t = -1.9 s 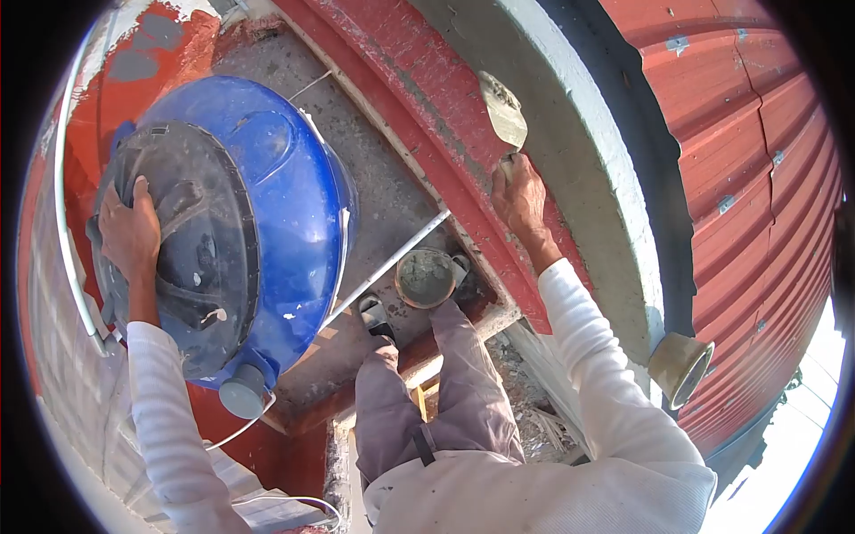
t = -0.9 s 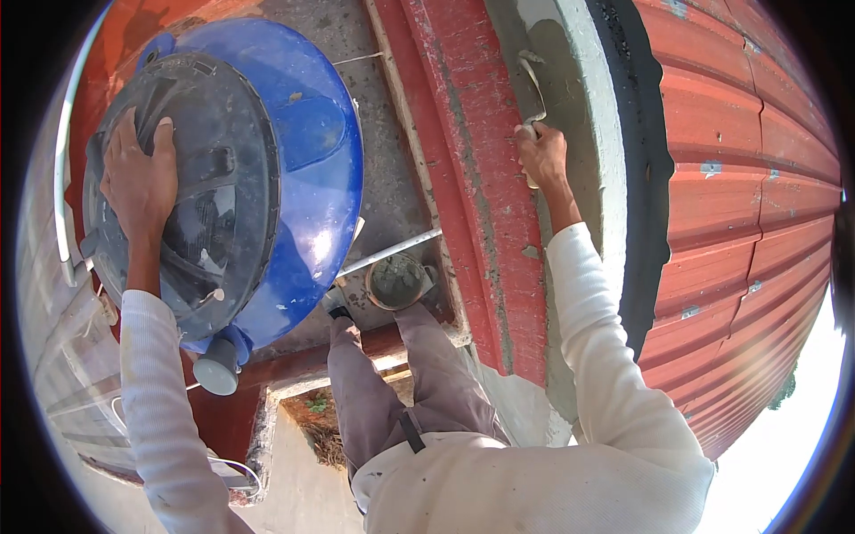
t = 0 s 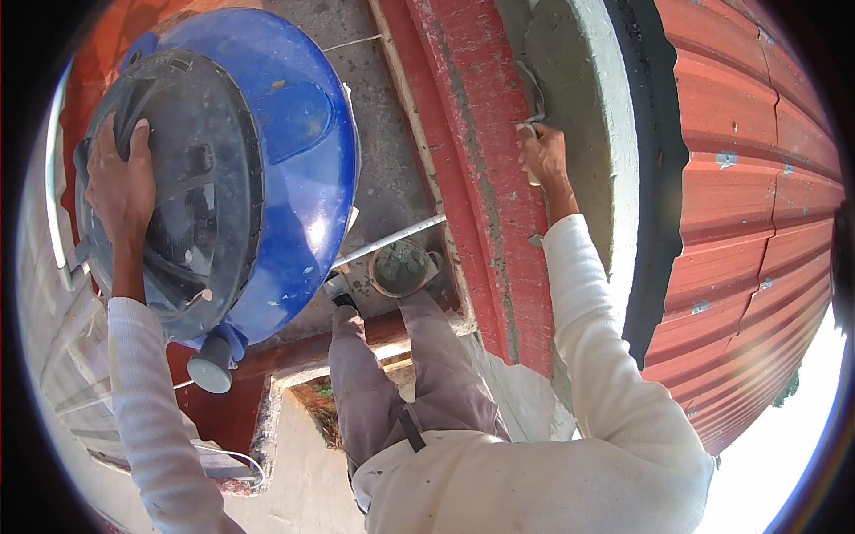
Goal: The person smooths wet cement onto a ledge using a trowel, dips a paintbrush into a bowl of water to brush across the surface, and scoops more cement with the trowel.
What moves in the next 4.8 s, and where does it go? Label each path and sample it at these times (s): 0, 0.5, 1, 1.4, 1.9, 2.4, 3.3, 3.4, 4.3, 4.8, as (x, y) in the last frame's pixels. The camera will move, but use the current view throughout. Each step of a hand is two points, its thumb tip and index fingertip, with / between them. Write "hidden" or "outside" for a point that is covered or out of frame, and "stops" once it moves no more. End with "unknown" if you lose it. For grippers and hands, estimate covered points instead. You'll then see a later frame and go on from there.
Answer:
metal trowel with wooden handle: (536, 104) (545, 117) (535, 139) (538, 131) (522, 100) (525, 77) (516, 56) (523, 49) (553, 83) (538, 103)
right hand: (524, 126)/(525, 141) (535, 138)/(536, 155) (533, 153)/(533, 170) (532, 148)/(536, 166) (513, 113)/(515, 130) (514, 94)/(518, 110) (504, 73)/(506, 91) (509, 65)/(510, 83) (529, 103)/(534, 116) (516, 127)/(522, 128)

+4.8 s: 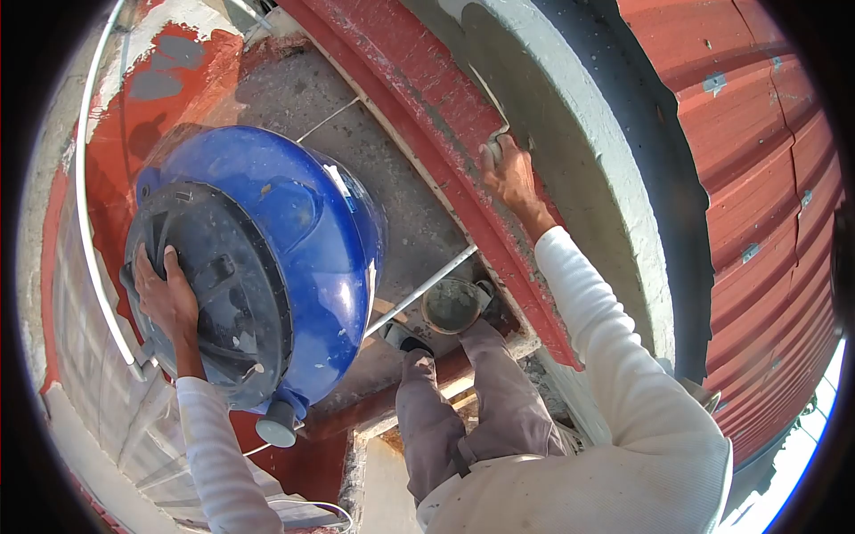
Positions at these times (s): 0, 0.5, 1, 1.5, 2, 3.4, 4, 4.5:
metal trowel with wooden handle: (498, 115) (468, 96) (505, 136) (533, 152) (542, 172) (474, 87) (472, 75) (505, 91)
left hand: (165, 250)/(140, 244) (167, 247)/(146, 242) (160, 250)/(145, 246) (162, 248)/(142, 243) (165, 247)/(137, 245) (161, 266)/(135, 262) (161, 269)/(135, 267) unknown
right hand: (487, 147)/(495, 144) (454, 116)/(462, 113) (491, 156)/(499, 153) (516, 182)/(522, 189) (539, 197)/(550, 198) (475, 104)/(493, 109) (465, 94)/(484, 105) (489, 119)/(505, 124)

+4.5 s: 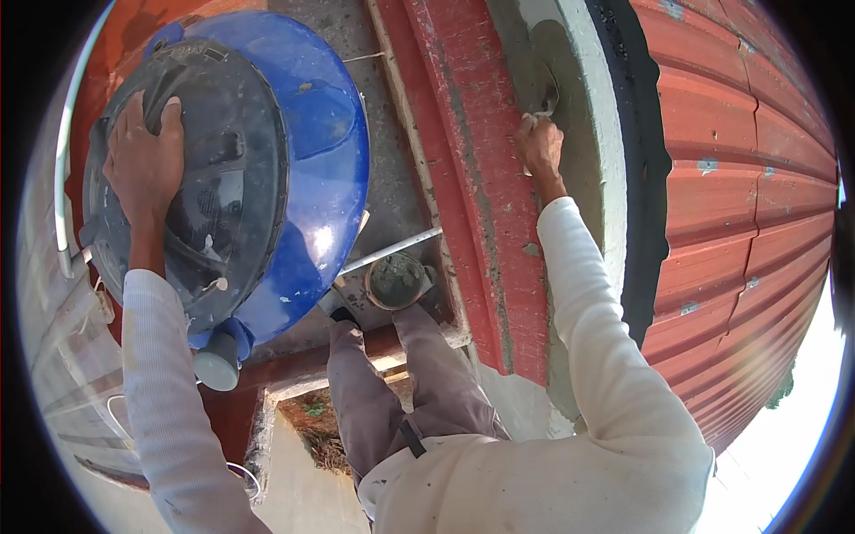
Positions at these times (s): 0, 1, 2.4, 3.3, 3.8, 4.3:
metal trowel with wooden handle: (549, 101) (539, 73) (521, 386) hidden hidden (413, 391)
right hand: (527, 117)/(534, 127) (510, 84)/(516, 90) (500, 395)/(503, 398) unknown

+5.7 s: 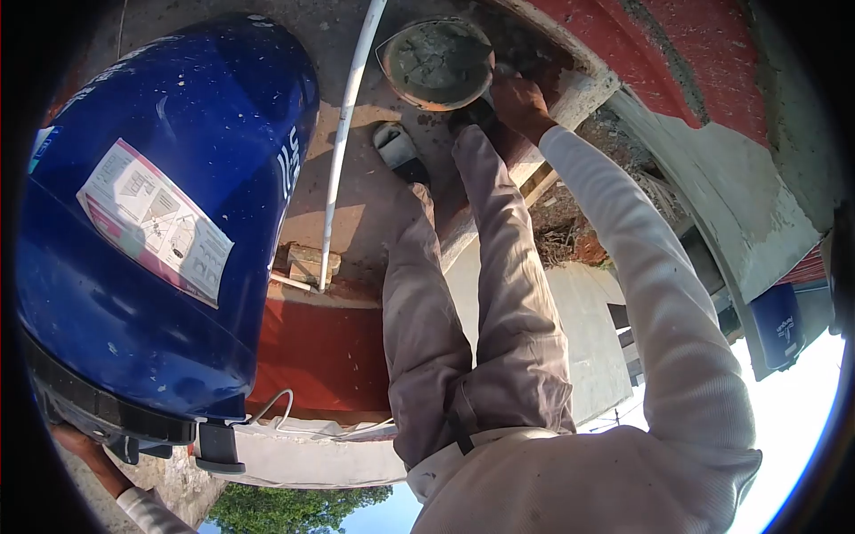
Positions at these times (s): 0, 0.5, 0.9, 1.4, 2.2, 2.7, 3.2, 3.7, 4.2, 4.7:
metal trowel with wooden handle: (484, 69) (467, 96) (480, 111) stops
paintbrush with orange-tipped handle: hidden hidden hidden hidden hidden hidden (771, 412) (789, 280) (833, 236) (812, 230)
right hand: (503, 101)/(498, 92) (472, 118)/(473, 110) (533, 183)/(549, 150) unknown

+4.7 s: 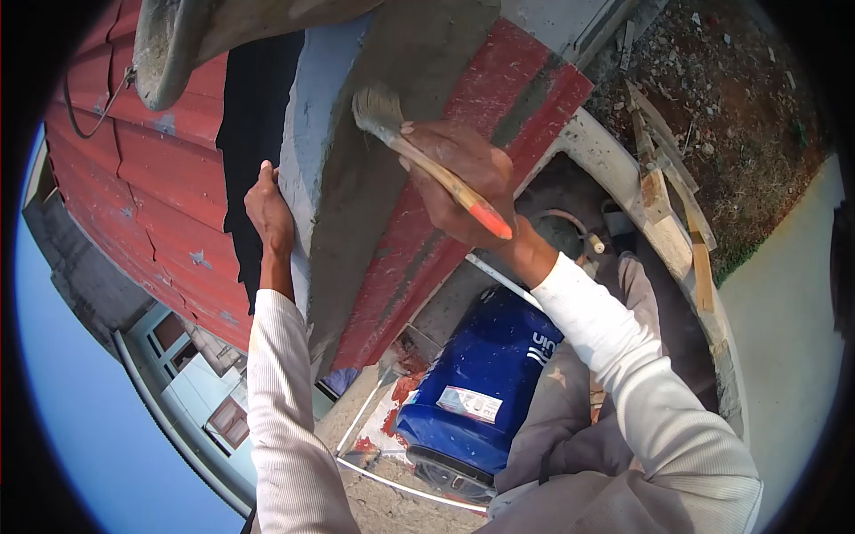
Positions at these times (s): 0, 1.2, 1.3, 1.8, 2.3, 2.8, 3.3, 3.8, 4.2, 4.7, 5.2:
paintbrush with orange-tipped handle: (427, 163) (559, 51) (492, 123) (576, 37) (577, 51) (519, 63) (360, 291) (348, 266) (356, 231) (364, 277) (409, 176)
left hand: (264, 165)/(275, 175) (263, 164)/(284, 186) (263, 164)/(287, 182) (265, 165)/(288, 175) (267, 164)/(285, 184) (268, 162)/(282, 190) (246, 194)/(268, 182) (268, 267)/(282, 261) stops
right hand: (412, 161)/(406, 139) (549, 49)/(548, 31) (490, 124)/(486, 107) (562, 41)/(561, 24) (572, 45)/(571, 28) (500, 63)/(502, 39) (355, 307)/(334, 299) (335, 284)/(320, 277) (338, 254)/(321, 244) (339, 302)/(328, 288) (415, 204)/(407, 171)

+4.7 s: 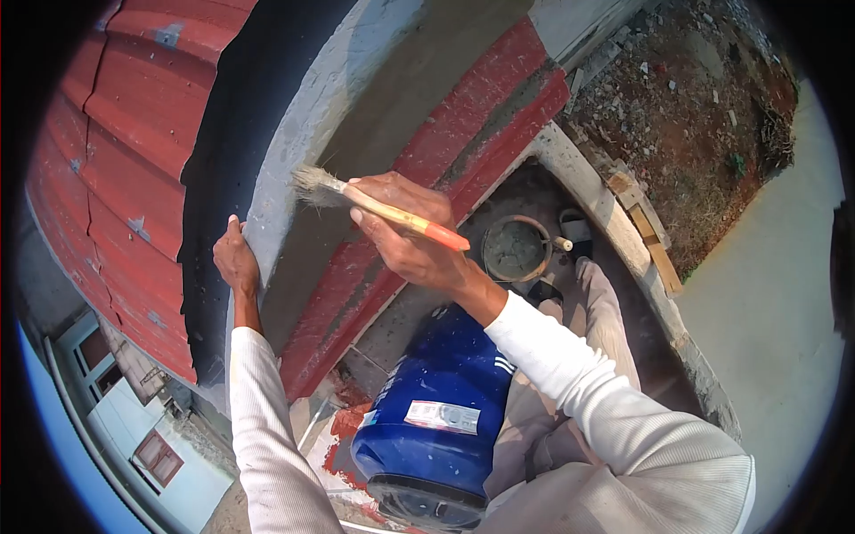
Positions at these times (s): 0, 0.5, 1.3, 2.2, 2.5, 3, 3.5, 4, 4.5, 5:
paintbrush with orange-tipped handle: (377, 207) (471, 85) (512, 103) (561, 37) outside (584, 5) (548, 22) (579, 41) (546, 42) (474, 53)
left hand: (232, 217)/(243, 225) (231, 218)/(241, 228) (231, 219)/(236, 229) (230, 221)/(235, 234) (232, 219)/(236, 245) (233, 217)/(233, 247) (231, 219)/(235, 242) (233, 221)/(236, 229) stops
right hand: (359, 214)/(351, 189) (489, 96)/(477, 75) (519, 104)/(515, 97) (570, 37)/(565, 33) outside (592, 9)/(589, 8) (562, 26)/(553, 21) (581, 36)/(574, 24) (541, 43)/(547, 4) (481, 62)/(476, 20)

